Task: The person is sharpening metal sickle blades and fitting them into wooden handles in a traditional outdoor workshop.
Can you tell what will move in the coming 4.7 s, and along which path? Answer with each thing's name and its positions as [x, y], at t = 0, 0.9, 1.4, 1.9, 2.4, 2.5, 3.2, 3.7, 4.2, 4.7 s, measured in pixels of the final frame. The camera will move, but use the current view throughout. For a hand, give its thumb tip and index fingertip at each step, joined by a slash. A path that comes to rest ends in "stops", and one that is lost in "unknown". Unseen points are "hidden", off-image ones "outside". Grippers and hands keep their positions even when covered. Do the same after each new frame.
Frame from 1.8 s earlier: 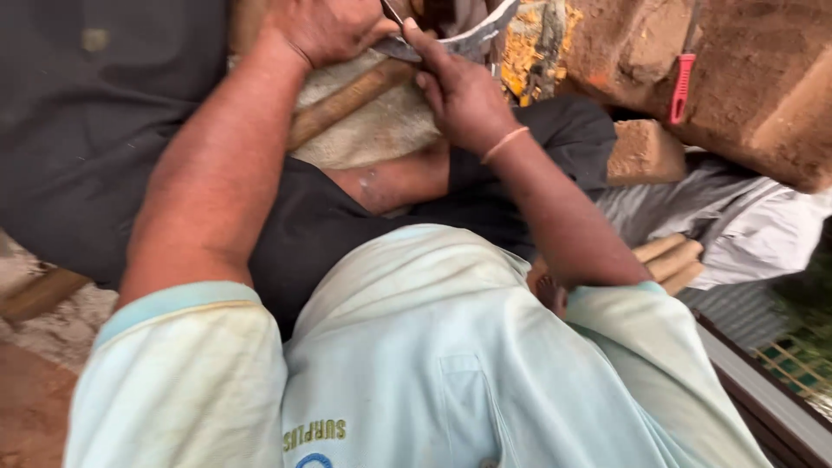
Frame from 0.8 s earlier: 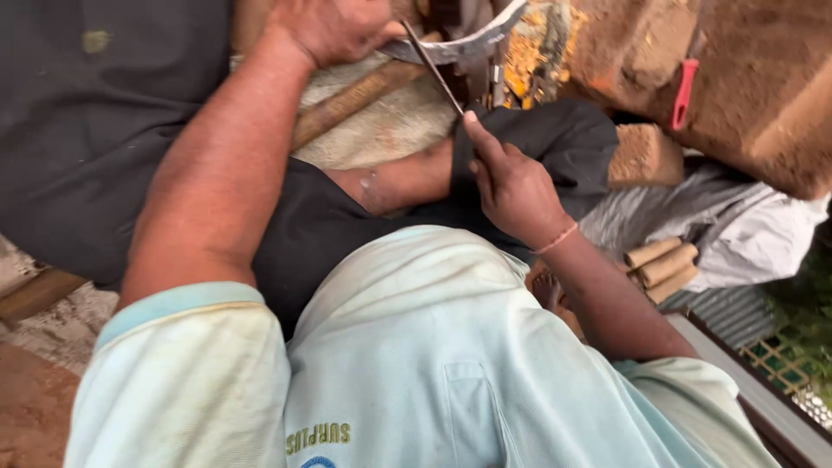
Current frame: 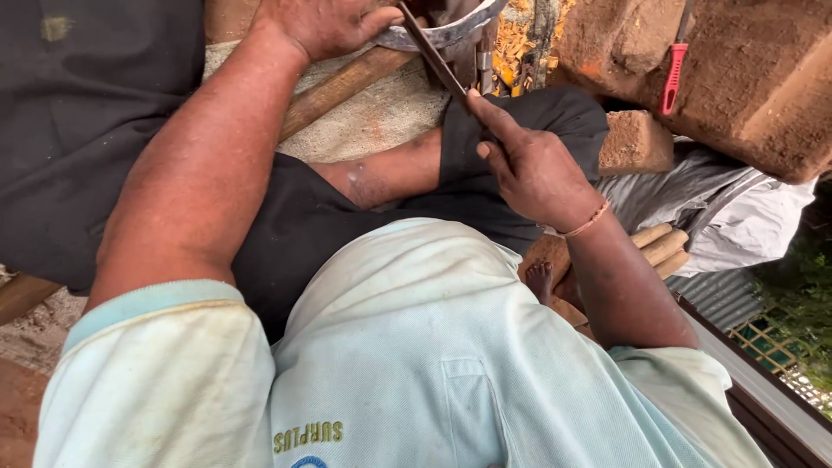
curved sickle with wooden handle: [413, 40] [412, 47] [404, 41] [397, 35] [400, 42] [397, 40] [393, 45] [408, 33] [399, 36] [396, 37]
long metal file with wooden handle: [449, 75] [432, 72] [437, 73] [394, 16] [388, 21] [428, 31] [402, 39] [440, 35] [401, 37] [398, 30]
right hand: [482, 149]/[477, 91] [465, 136]/[455, 83] [474, 149]/[466, 85] [431, 88]/[418, 25] [425, 85]/[412, 27] [454, 93]/[447, 28] [429, 103]/[418, 49] [457, 103]/[458, 41] [431, 109]/[420, 51] [430, 90]/[421, 33]

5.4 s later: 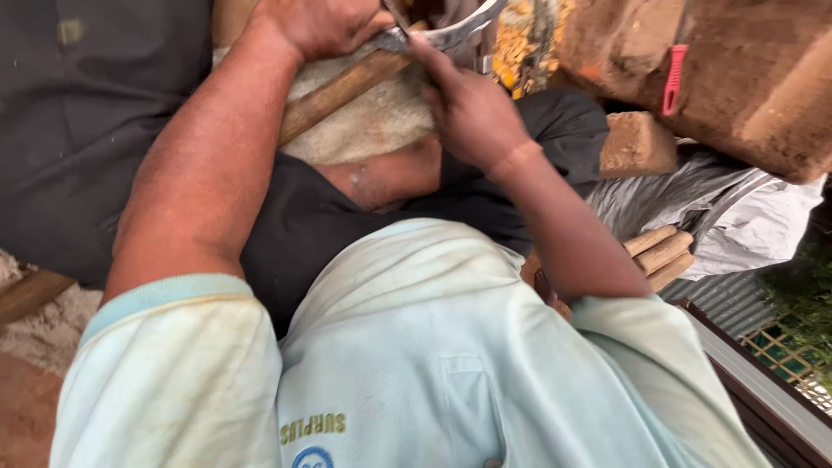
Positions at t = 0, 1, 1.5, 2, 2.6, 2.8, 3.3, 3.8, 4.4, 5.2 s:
curved sickle with wooden handle: [400, 42] [407, 42] [403, 51] [375, 58] [490, 77] [306, 120] stops
long metal file with wooden handle: [403, 23] [432, 72] [424, 73] [495, 65] [448, 81] [354, 47] [402, 51] [380, 55] [385, 52] [371, 45]
small file with red plastic handle: [679, 53] [679, 53] [679, 53] [679, 53] [679, 53] [679, 53] hidden hidden hidden [471, 47]
left hand: [388, 21]/[363, 20] [398, 28]/[365, 19] [390, 35]/[362, 26] [356, 64]/[320, 34] [417, 41]/[424, 40] [376, 114]/[373, 96] [374, 132]/[365, 98] [364, 107]/[369, 98] [364, 103]/[373, 91] [358, 98]/[364, 93]
right hand: [442, 98]/[425, 41] [455, 146]/[446, 84] [441, 131]/[432, 76] [479, 126]/[505, 68] [467, 148]/[502, 86] [545, 72]/[550, 73] [613, 73]/[613, 66] [424, 82]/[428, 50] [390, 98]/[385, 75] [459, 64]/[473, 23]

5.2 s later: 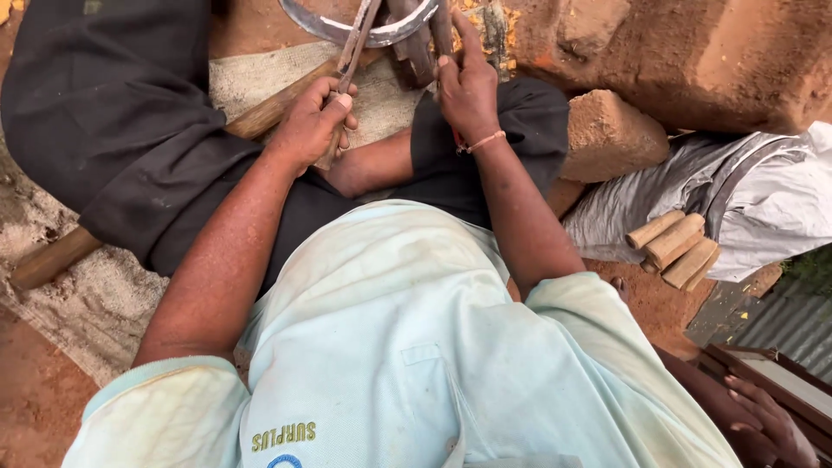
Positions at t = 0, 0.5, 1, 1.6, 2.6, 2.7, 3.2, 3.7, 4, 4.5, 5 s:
long metal file with wooden handle: [356, 45] [311, 44] [366, 37] [382, 28] [380, 44] [390, 43] [372, 43] [384, 46] [382, 41] [397, 53] [394, 65]
small file with red plastic handle: [442, 29] [442, 19] [443, 8] hidden hidden outside [415, 4] [393, 52] [410, 19] [543, 30] [630, 37]
left hand: [349, 99]/[355, 94] [318, 80]/[328, 72] [355, 88]/[361, 86] [360, 92]/[364, 88] [368, 104]/[360, 76] [362, 102]/[350, 62] [341, 78]/[333, 34] [342, 86]/[340, 64] [346, 83]/[344, 62] [351, 96]/[349, 80] [356, 111]/[353, 103]
right hand: [446, 54]/[456, 9] [440, 147]/[424, 121] [416, 50]/[416, 15] [391, 68]/[383, 52] outside [440, 4]/outside [418, 42]/[411, 13] [411, 76]/[403, 59] [423, 57]/[412, 38] [443, 56]/[443, 39] [631, 62]/[631, 59]

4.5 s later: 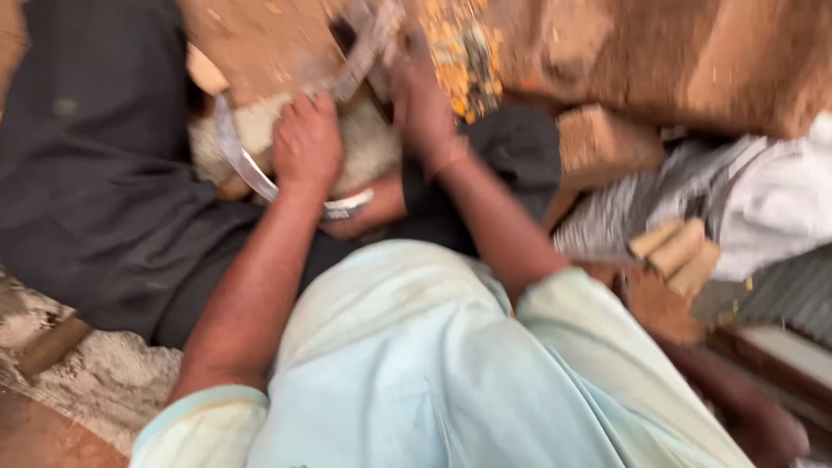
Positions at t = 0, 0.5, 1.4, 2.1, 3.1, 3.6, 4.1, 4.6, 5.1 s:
curved sickle with wooden handle: [257, 179] [257, 179] [257, 179] [258, 204] [362, 141] [353, 121] [320, 88] [340, 71] [363, 68]
long metal file with wooden handle: [356, 68] [355, 80] [398, 109] [508, 152] [505, 151] [523, 119] [436, 88] [402, 89] [335, 88]
small file with red plastic handle: [522, 30] [613, 27] [559, 62] stops
left hand: [316, 115]/[312, 99] [322, 130]/[319, 122] [389, 170]/[377, 146] [237, 141]/[255, 126] [352, 175]/[359, 148] [430, 156]/[444, 142] [276, 59]/[246, 61] [283, 51]/[261, 51] [294, 49]/[268, 48]
right hand: [404, 65]/[402, 48] [595, 50]/[594, 47] [433, 193]/[448, 136] [486, 198]/[491, 148] [494, 189]/[488, 141] [505, 176]/[500, 124] [457, 166]/[451, 101] [423, 163]/[424, 94] [372, 137]/[345, 86]

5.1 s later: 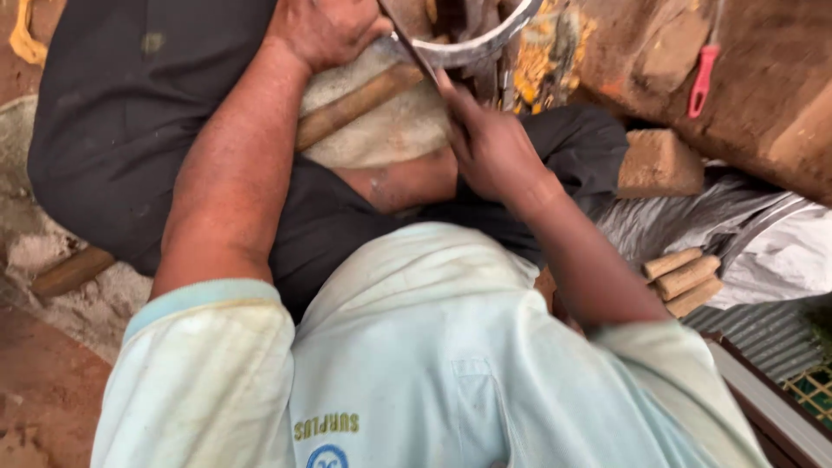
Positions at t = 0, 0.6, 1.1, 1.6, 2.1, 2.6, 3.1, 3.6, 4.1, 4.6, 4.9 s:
curved sickle with wooden handle: [439, 55] [428, 50] [438, 47] [447, 47] [426, 39] [438, 57] [430, 44] [432, 63] [422, 66] [440, 60] [441, 68]
long metal file with wooden handle: [424, 62] [399, 16] [445, 77] [440, 71] [387, 20] [444, 79] [399, 17] [401, 38] [416, 78] [475, 50] [451, 93]
left hand: [384, 20]/[358, 14] [381, 14]/[356, 9] [391, 16]/[361, 4] [382, 15]/[362, 12] [382, 25]/[356, 17] [398, 23]/[362, 16] [386, 23]/[362, 17] [386, 32]/[360, 27] [389, 45]/[356, 40] [392, 26]/[360, 21] [403, 39]/[366, 32]
right hand: [446, 119]/[435, 63] [421, 75]/[420, 10] [477, 153]/[471, 94] [453, 128]/[445, 69] [425, 95]/[418, 37] [470, 137]/[463, 83] [434, 100]/[430, 46] [429, 112]/[425, 56] [444, 147]/[442, 88] [492, 125]/[493, 59] [477, 154]/[469, 100]

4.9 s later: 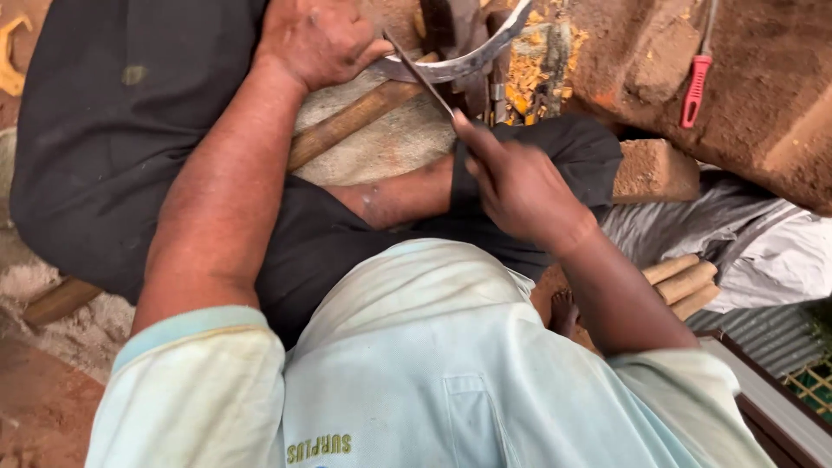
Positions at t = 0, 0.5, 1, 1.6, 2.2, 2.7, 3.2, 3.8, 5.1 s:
curved sickle with wooden handle: [426, 72] [417, 53] [426, 61] [432, 71] [412, 72] [397, 72] [451, 69] stops
long metal file with wooden handle: [437, 95] [390, 38] [398, 42] [426, 100] [378, 54] [376, 83] [439, 68] stops
left hand: [386, 44]/[350, 38] [382, 33]/[349, 22] [377, 32]/[342, 25] [381, 43]/[349, 39] [365, 42]/[333, 39] [334, 59]/[310, 53] [323, 38]/[325, 25] [341, 83]/[329, 67] [331, 74]/[321, 57]
right hand: [466, 153]/[454, 100] [428, 109]/[417, 56] [426, 109]/[418, 52] [445, 158]/[432, 101] [405, 122]/[399, 64] [398, 132]/[404, 77] [671, 222]/[711, 217] [657, 246]/[668, 246] [647, 227]/[691, 236]

